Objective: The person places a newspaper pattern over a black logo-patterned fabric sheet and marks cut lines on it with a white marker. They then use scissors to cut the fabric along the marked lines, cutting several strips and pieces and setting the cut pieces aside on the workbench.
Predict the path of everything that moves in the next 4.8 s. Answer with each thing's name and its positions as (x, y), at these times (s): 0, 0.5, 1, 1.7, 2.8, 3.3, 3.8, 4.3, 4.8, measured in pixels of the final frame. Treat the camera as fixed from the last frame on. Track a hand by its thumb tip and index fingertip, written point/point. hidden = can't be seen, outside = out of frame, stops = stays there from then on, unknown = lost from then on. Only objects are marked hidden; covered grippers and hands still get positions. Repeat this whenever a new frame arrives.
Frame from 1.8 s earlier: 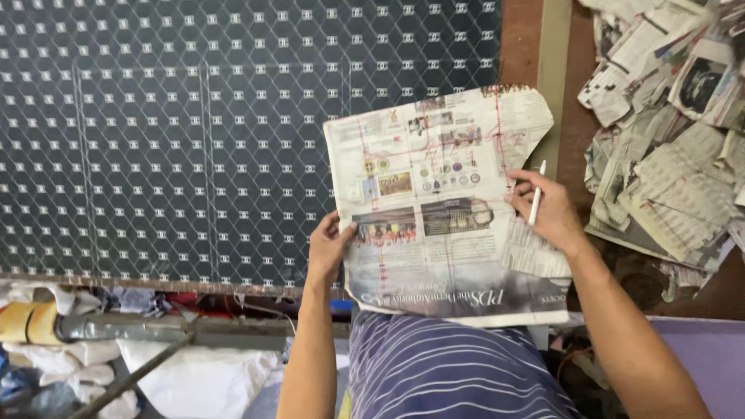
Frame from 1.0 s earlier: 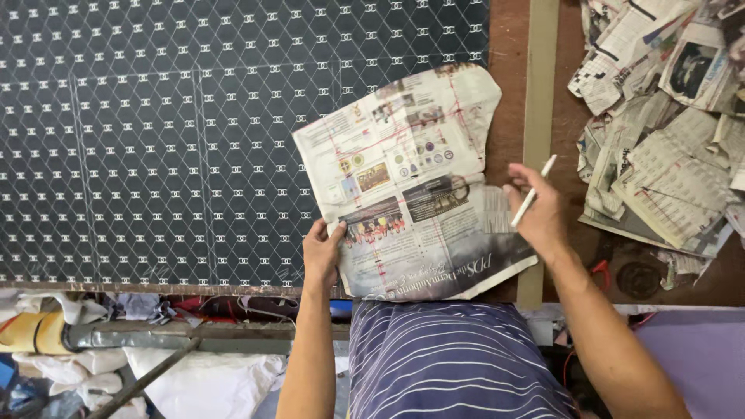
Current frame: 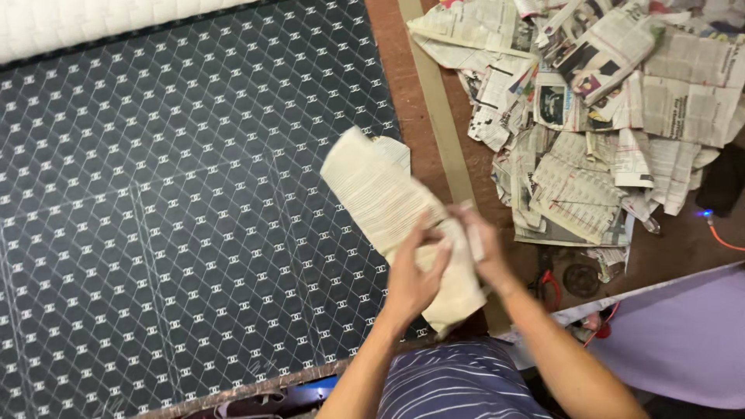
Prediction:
newspaper pattern sheet: (402, 221) (422, 223) (413, 212) (406, 211) (543, 59) hidden hidden hidden hidden
white marker pencil: (474, 239) (537, 232) (491, 201) (425, 250) (649, 108) (564, 50) (498, 6) (471, 156) (471, 166)
left hand: (449, 247)/(429, 210) (386, 257)/(359, 241) (389, 227)/(388, 230) (406, 233)/(408, 233) (373, 277)/(342, 241) (375, 270)/(341, 236) (367, 282)/(335, 252) (366, 287)/(335, 255) (379, 354)/(368, 313)
right hand: (445, 234)/(446, 204) (512, 217)/(514, 203) (464, 198)/(472, 182) (409, 266)/(399, 228) (622, 83)/(638, 59) unknown

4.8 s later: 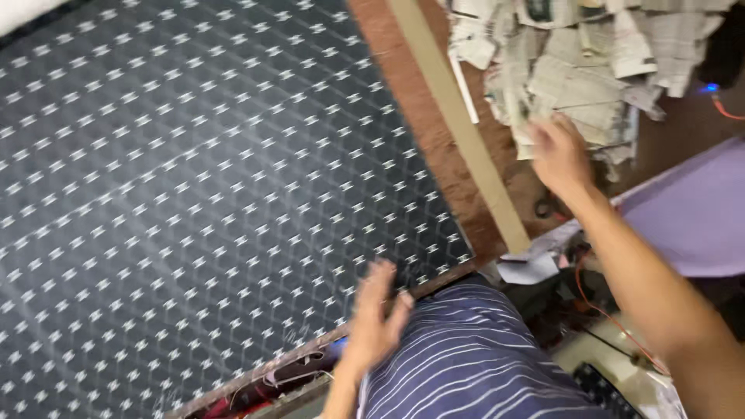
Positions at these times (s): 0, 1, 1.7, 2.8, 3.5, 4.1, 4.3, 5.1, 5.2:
red and black scissors: (551, 207) (533, 272) (401, 351) (398, 352) (382, 331) (372, 313) (370, 309) (354, 282) (353, 280)
left hand: (408, 300)/(388, 264) (335, 318)/(299, 274) (342, 326)/(320, 276) stops
right hand: (526, 117)/(523, 111) (510, 303)/(513, 282) (388, 401)/(390, 375) (380, 391)/(387, 372) (361, 363)/(370, 346) (354, 347)/(360, 330) (352, 346)/(359, 330) (333, 314)/(341, 300) (331, 312)/(339, 298)

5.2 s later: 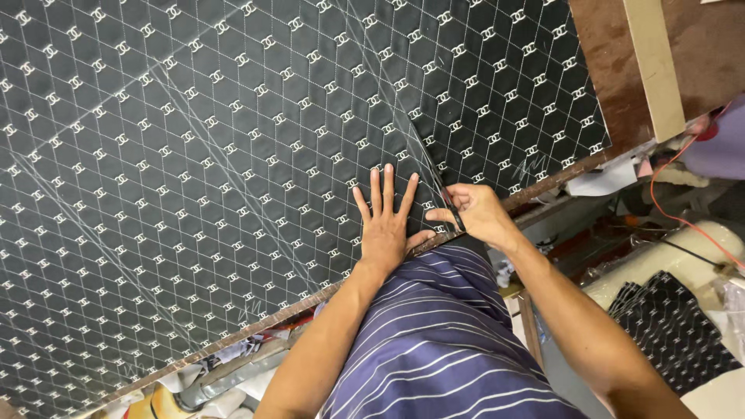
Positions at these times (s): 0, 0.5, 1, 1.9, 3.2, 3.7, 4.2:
red and black scissors: (439, 183) (434, 170) (418, 139) (402, 103) (375, 53) (370, 43) (397, 78)
right hand: (427, 215)/(431, 201) (421, 199)/(424, 187) (408, 177)/(414, 166) (384, 133)/(393, 125) (354, 78)/(369, 76) (355, 74)/(368, 71) (385, 105)/(396, 106)

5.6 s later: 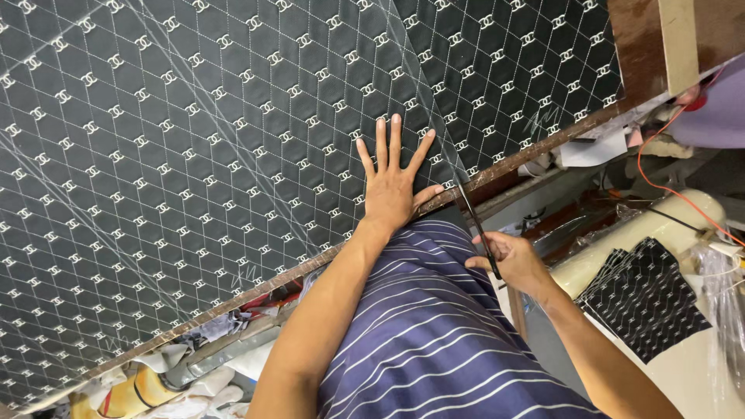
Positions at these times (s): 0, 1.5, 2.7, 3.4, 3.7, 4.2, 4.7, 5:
red and black scissors: (478, 228) (463, 197) (445, 155) (436, 130) (431, 115) (426, 100) (418, 84) (413, 65)
left hand: (446, 189)/(432, 130) (445, 192)/(415, 125) (439, 195)/(408, 125) (443, 193)/(408, 125) (444, 193)/(408, 125) (443, 193)/(409, 126) (444, 193)/(443, 137) (444, 194)/(448, 140)
right hand: (470, 264)/(472, 246) (454, 237)/(463, 223) (432, 188)/(443, 179) (420, 159)/(428, 151) (413, 146)/(421, 135) (408, 131)/(417, 124) (396, 110)/(409, 105) (392, 94)/(399, 88)

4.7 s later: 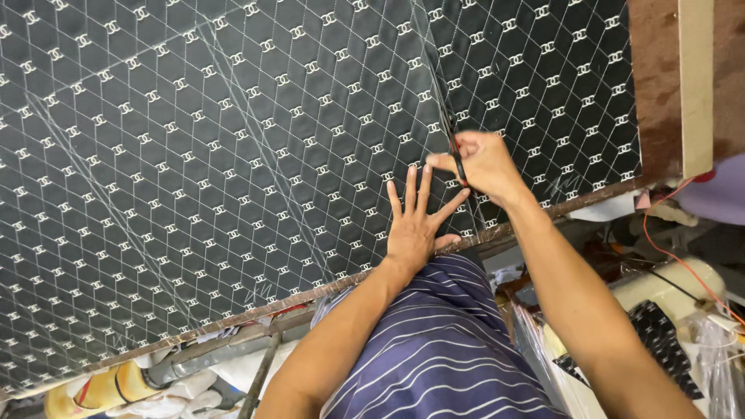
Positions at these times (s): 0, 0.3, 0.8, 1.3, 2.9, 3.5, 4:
red and black scissors: (452, 140) (451, 124) (440, 96) (433, 69) (464, 142) (455, 262) (388, 318)
left hand: (461, 239)/(467, 189) (461, 241)/(472, 192) (459, 242)/(471, 192) (461, 243)/(472, 192) (453, 271)/(454, 215) unknown
right hand: (429, 161)/(440, 157) (428, 147)/(434, 141) (417, 118)/(427, 113) (406, 90)/(423, 91) (440, 162)/(451, 157) (428, 297)/(435, 283) (387, 359)/(388, 345)

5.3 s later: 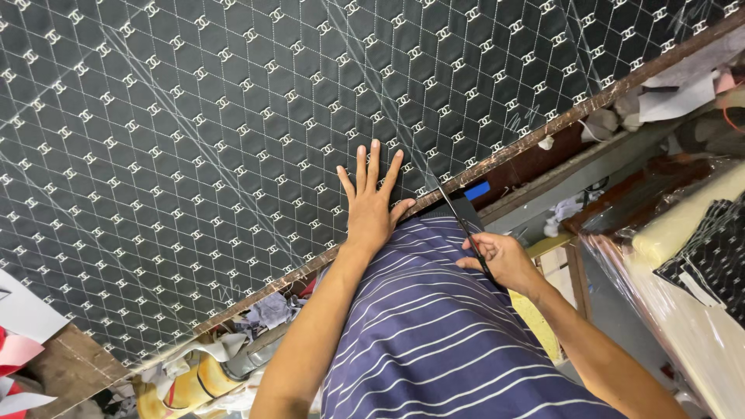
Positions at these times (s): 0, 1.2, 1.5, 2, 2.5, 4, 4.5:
red and black scissors: (467, 233) (445, 194) (439, 186) (433, 176) (423, 159) (384, 80) (364, 46)
left hand: (416, 203)/(401, 152) (413, 200)/(415, 159) (413, 200)/(415, 159) (415, 201)/(415, 161) stops
right hand: (457, 265)/(464, 254) (433, 230)/(442, 217) (429, 218)/(437, 207) (421, 206)/(425, 194) (415, 192)/(422, 185) (365, 105)/(379, 100) (346, 72)/(361, 69)

